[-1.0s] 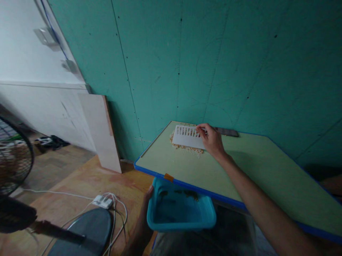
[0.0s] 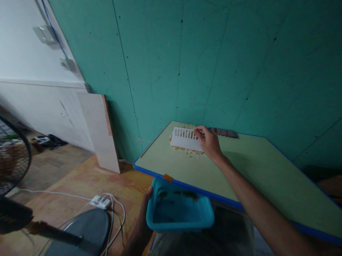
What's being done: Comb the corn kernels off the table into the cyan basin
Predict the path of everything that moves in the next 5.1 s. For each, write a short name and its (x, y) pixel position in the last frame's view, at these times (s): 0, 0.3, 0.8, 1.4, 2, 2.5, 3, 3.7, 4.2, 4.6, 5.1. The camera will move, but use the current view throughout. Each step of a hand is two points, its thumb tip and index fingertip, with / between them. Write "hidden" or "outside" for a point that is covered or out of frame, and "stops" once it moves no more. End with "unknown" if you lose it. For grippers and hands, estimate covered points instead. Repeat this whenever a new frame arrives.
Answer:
white slotted plastic comb: (187, 139) (186, 140) (186, 140) (186, 141) (184, 141) (183, 143) (183, 142) (183, 144) (185, 140) (182, 143) (181, 144)
cyan plastic basin: (180, 208) (184, 208) (187, 211) (189, 218) stops
small batch of corn kernels: (186, 150) (186, 150) (186, 151) (185, 152) (184, 153) (182, 154) (182, 155) (181, 156) stops
left hand: (155, 186)/(165, 186) (158, 186)/(167, 184) (162, 190)/(171, 188) (169, 200)/(175, 196) (171, 197)/(177, 193) (171, 198)/(176, 194) (170, 197)/(176, 193) (168, 198)/(173, 193) stops
right hand: (196, 131)/(194, 131) (195, 132)/(193, 132) (195, 132)/(193, 132) (194, 132)/(192, 133) (192, 133)/(191, 133) (192, 133)/(190, 134) (191, 133)/(190, 134) (191, 134)/(190, 135) (193, 131)/(192, 132) (191, 134)/(189, 134) (189, 134)/(188, 135)

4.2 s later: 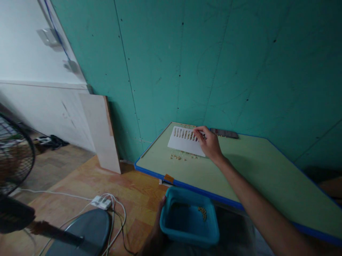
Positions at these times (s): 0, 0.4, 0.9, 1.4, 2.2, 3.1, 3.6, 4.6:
white slotted plastic comb: (186, 141) (183, 143) (182, 144) (182, 146) (181, 147) stops
right hand: (194, 132)/(193, 133) (192, 134)/(190, 134) (190, 135)/(189, 135) (189, 136)/(188, 136) (188, 136)/(187, 137) (187, 137)/(186, 138) stops

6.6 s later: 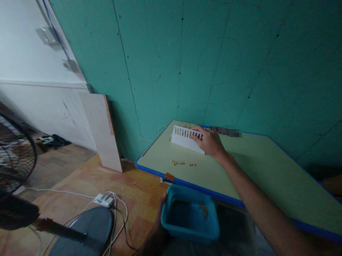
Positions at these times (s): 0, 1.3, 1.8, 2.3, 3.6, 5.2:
white slotted plastic comb: (188, 139) (214, 126) (210, 134) (208, 135) (202, 137) (197, 138)
right hand: (192, 136)/(191, 131) (220, 124)/(222, 121) (215, 128)/(217, 125) (213, 129)/(214, 127) (208, 129)/(209, 129) (202, 130)/(203, 129)

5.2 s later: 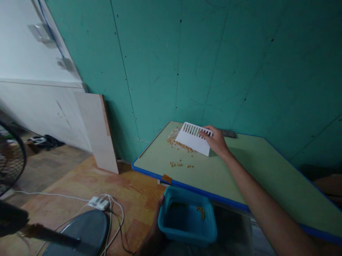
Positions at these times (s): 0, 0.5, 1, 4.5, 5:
white slotted plastic comb: (194, 139) (192, 139) (192, 139) (236, 171) (236, 171)

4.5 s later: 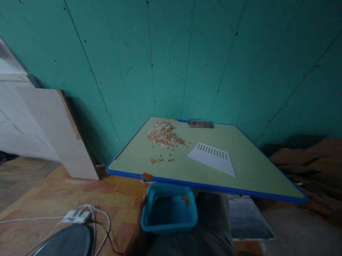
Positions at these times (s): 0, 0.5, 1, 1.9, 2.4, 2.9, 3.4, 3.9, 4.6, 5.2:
white slotted plastic comb: (213, 158) (213, 158) (213, 158) (212, 154) (164, 137) (161, 138) (159, 139) (158, 143) (155, 161) (168, 147)
cyan plastic basin: (169, 209) (171, 209) (170, 207) (170, 209) (161, 208) (160, 207) (161, 204) (160, 203) (160, 203) (166, 208)
small batch of corn kernels: (161, 160) (161, 160) (161, 160) (161, 160) (161, 160) (161, 160) (161, 160) (161, 159) (157, 177) hidden
left hand: (150, 195)/(160, 190) (154, 196)/(160, 192) (150, 194)/(157, 190) (150, 196)/(157, 191) (135, 194)/(145, 187) (133, 192)/(145, 186) (132, 191)/(145, 188) (130, 189)/(142, 185) (128, 191)/(137, 181) (136, 188)/(152, 186)

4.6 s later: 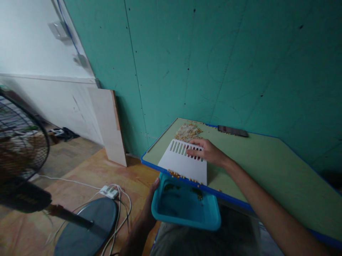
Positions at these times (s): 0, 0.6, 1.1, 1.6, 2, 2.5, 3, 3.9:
white slotted plastic comb: (184, 161) (200, 150) (250, 176) (236, 156) (211, 130) (198, 134) (196, 135) (194, 137)
cyan plastic basin: (185, 203) (191, 210) (217, 224) (217, 222) (204, 212) (197, 210) stops
left hand: (158, 182)/(165, 176) (165, 182)/(178, 184) (184, 191)/(195, 188) (185, 192)/(194, 190) (181, 188)/(187, 185) (168, 187)/(178, 183) (169, 188)/(179, 187) (169, 188)/(179, 188)
right hand: (186, 152)/(187, 151) (205, 141)/(203, 139) (253, 163)/(252, 161) (244, 149)/(243, 147) (214, 124)/(215, 124) (202, 125)/(202, 122) (200, 127)/(199, 124) (197, 129)/(196, 125)

